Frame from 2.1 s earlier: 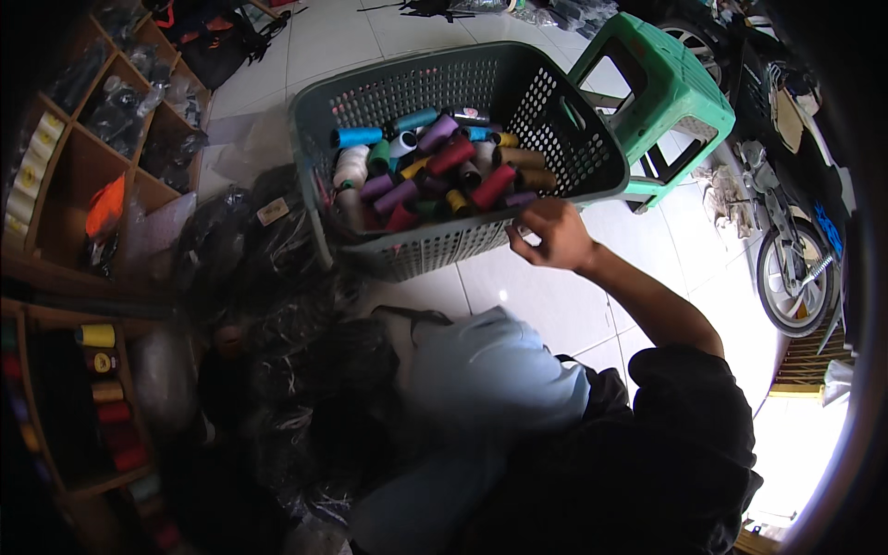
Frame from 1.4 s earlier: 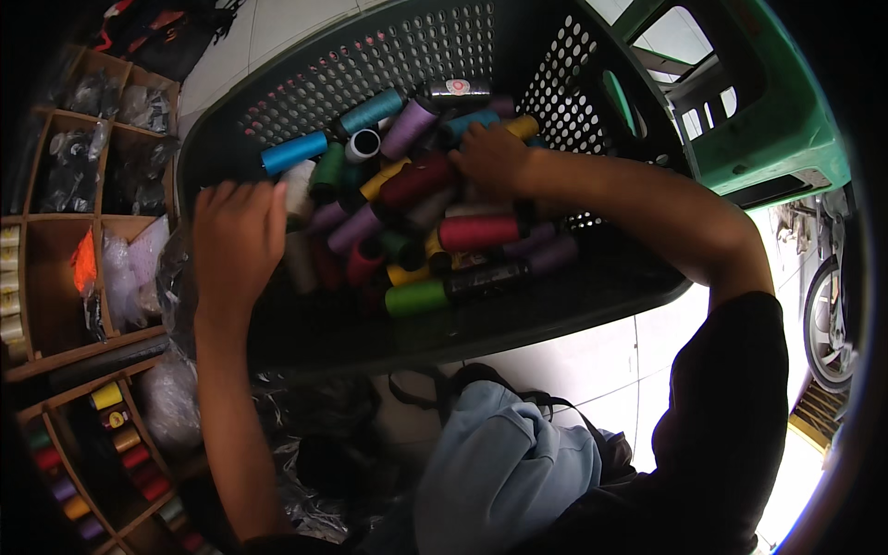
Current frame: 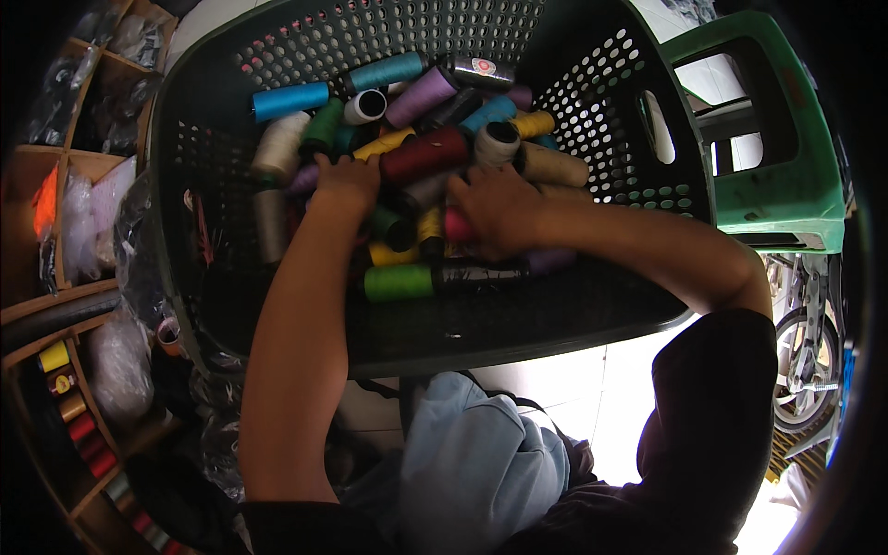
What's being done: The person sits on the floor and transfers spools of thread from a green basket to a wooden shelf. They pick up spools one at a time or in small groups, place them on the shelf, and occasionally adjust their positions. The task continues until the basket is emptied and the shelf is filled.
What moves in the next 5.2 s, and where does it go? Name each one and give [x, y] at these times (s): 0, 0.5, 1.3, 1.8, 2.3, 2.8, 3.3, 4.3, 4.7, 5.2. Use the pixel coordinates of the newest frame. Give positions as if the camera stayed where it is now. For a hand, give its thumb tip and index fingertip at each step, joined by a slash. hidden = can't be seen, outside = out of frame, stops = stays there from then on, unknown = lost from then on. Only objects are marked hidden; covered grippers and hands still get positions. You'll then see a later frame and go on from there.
lavender thread spool: hidden [352, 180] [341, 170] [334, 123] [336, 68] [362, 83] [387, 51] [394, 40] [387, 36] [371, 20]
pink thread spool: [465, 223] [468, 229] [441, 170] [468, 114] [378, 262] stops
light gray thread spool: hidden hidden [426, 121] [471, 81] [371, 211] stops
left hand: [360, 213]/[366, 166] [359, 160]/[347, 127] [331, 154]/[331, 131] [307, 121]/[303, 102] [308, 89]/[304, 55] [332, 109]/[332, 69] [361, 86]/[350, 42] [364, 80]/[353, 40] [367, 74]/[346, 41] [393, 59]/[351, 37]
right hand: [473, 256]/[460, 191] [478, 262]/[473, 195] [461, 183]/[433, 99] [476, 151]/[481, 87] [443, 240]/[433, 206] [473, 222]/[460, 212] [470, 226]/[466, 216] [464, 227]/[464, 219] [457, 216]/[455, 208] [482, 132]/[478, 93]

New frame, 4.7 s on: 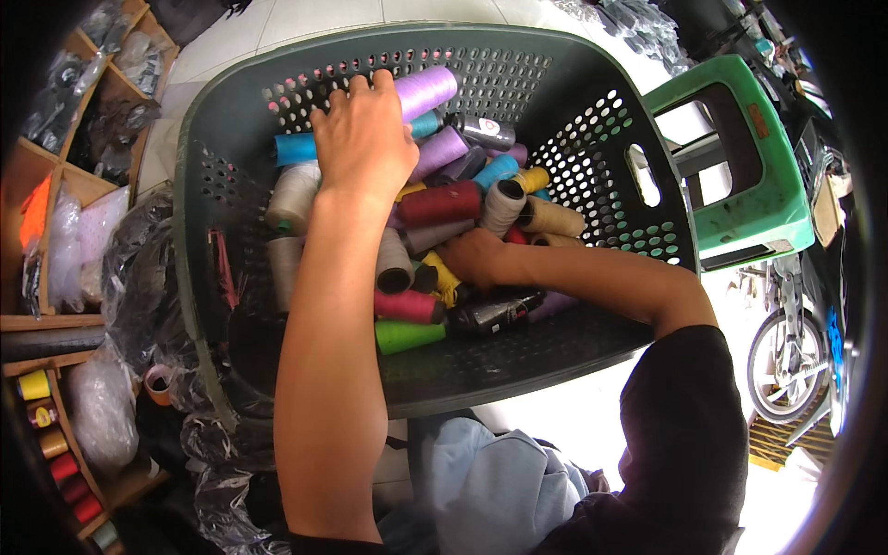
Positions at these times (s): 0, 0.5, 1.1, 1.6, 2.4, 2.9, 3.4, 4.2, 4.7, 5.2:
lavender thread spool: [420, 93] [405, 76] [432, 117] [450, 118] [362, 101] [350, 100] [358, 95] [369, 101] [386, 106] [459, 135]
cream thread spool: hidden [483, 180] [504, 96] [490, 106] [395, 87] [383, 81] [388, 77] [403, 80] [424, 86] [499, 131]
turquoise thread spool: [495, 172] [495, 172] [495, 172] [495, 172] [495, 172] [495, 172] [498, 174] [522, 103] [516, 121] hidden
left hand: [396, 127]/[378, 93] [422, 115]/[381, 89] [471, 117]/[447, 113] [499, 97]/[487, 95] [420, 83]/[393, 81] [407, 74]/[381, 75] [416, 76]/[388, 71] [428, 85]/[400, 77] [446, 102]/[420, 87] [505, 164]/[489, 127]
right hand: [459, 268]/[457, 261] [508, 188]/[505, 153] [528, 136]/[516, 103] [506, 154]/[521, 122] [527, 200]/[521, 173] [505, 204]/[515, 158] [507, 196]/[503, 148] [513, 115]/[540, 124] [508, 123]/[535, 118] [498, 116]/[476, 108]

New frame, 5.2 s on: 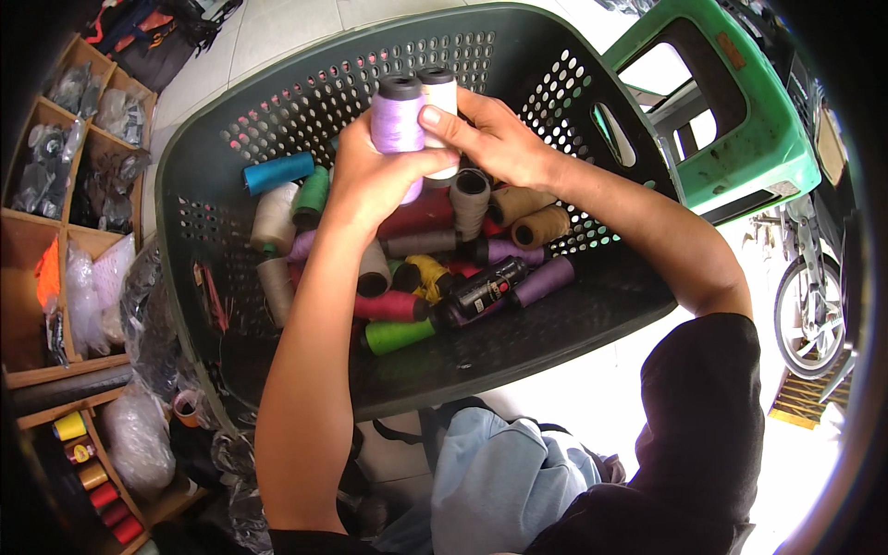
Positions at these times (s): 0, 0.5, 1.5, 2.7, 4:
lavender thread spool: [398, 136] [337, 139] hidden hidden hidden
cream thread spool: [438, 122] [451, 86] [87, 372] hidden hidden
left hand: [448, 155]/[429, 120] [390, 136]/[357, 115] unknown
right hand: [425, 109]/[417, 103] [429, 96]/[457, 90] [94, 385]/[82, 352] unknown

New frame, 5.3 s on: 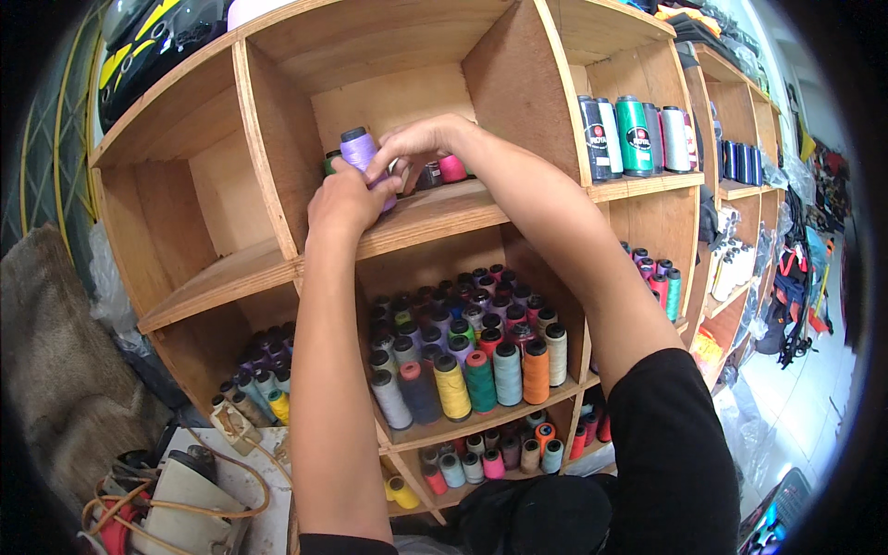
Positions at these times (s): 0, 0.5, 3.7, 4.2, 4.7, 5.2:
lavender thread spool: [365, 165] [429, 151] hidden hidden hidden hidden
left hand: [393, 186]/[342, 177] [372, 203]/[362, 197] [621, 433]/[623, 419] unknown
right hand: [361, 176]/[368, 184] [415, 163]/[435, 156] unknown

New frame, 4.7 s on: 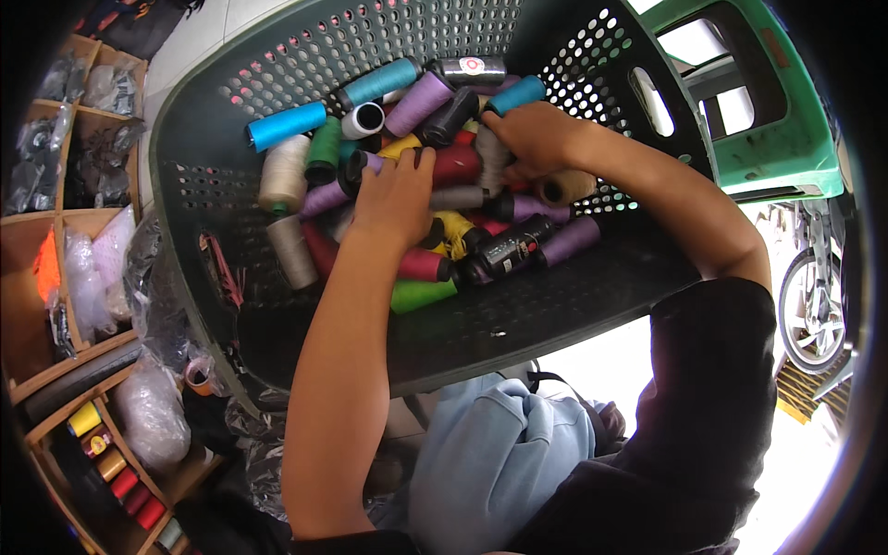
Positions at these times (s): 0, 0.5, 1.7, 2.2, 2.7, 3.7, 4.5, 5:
dark red thread spool: [451, 165] [443, 167] [339, 78] [342, 82] [344, 93] [353, 129] [354, 122] [331, 141]
yellow thread spool: [528, 116] [528, 116] [528, 116] [528, 116] [528, 116] hidden [503, 103] [482, 43]
bright pink thread spool: hidden hidden hidden hidden hidden hidden [531, 143] [475, 110]
left hand: [424, 208]/[422, 157] [421, 195]/[414, 158] [348, 59]/[287, 60] [358, 71]/[306, 65] [359, 90]/[312, 83] [355, 156]/[316, 131] [372, 160]/[336, 119] [479, 142]/[426, 80]
right hand: [518, 179]/[496, 122] [473, 174]/[466, 158] [478, 120]/[475, 112] [476, 116]/[467, 101] [489, 95]/[481, 92] [522, 150]/[506, 120] [522, 122]/[511, 93] [471, 71]/[472, 40]

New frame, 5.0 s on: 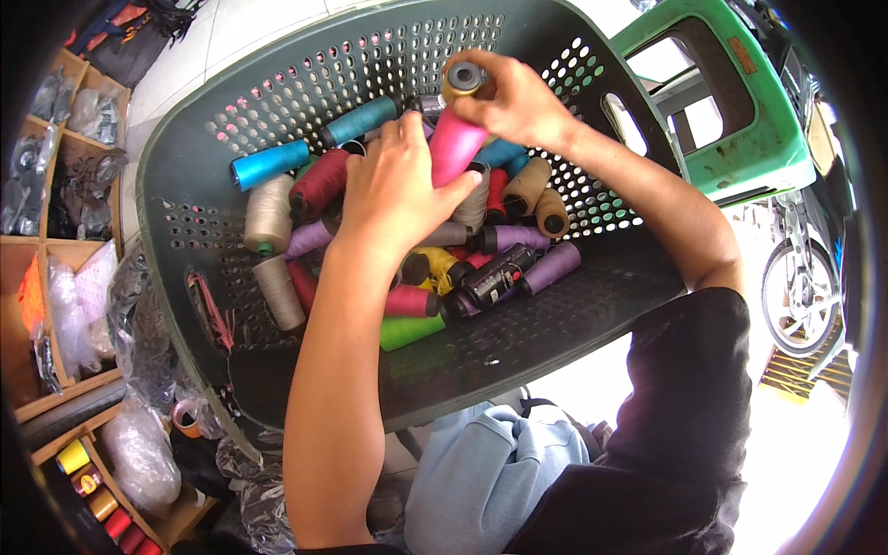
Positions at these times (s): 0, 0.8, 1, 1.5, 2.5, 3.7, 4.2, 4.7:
yellow thread spool: [466, 82] [452, 222] stops
bright pink thread spool: [455, 146] [413, 208] [416, 206] [420, 208] [414, 205] hidden hidden [422, 219]
bright blue thread spool: hidden hidden hidden hidden hidden [467, 115] [435, 140] [423, 143]
left hand: [462, 179]/[410, 118] [394, 207]/[364, 173] [394, 202]/[370, 172] [396, 190]/[373, 159] [396, 201]/[368, 162] [435, 178]/[401, 124] [432, 169]/[416, 117] [424, 172]/[398, 121]
right hand: [453, 108]/[452, 77] [515, 170]/[523, 163] [515, 173]/[523, 165] [510, 181]/[520, 172] [511, 179]/[515, 144] [487, 115]/[480, 89] [453, 109]/[451, 126] [549, 209]/[545, 199]

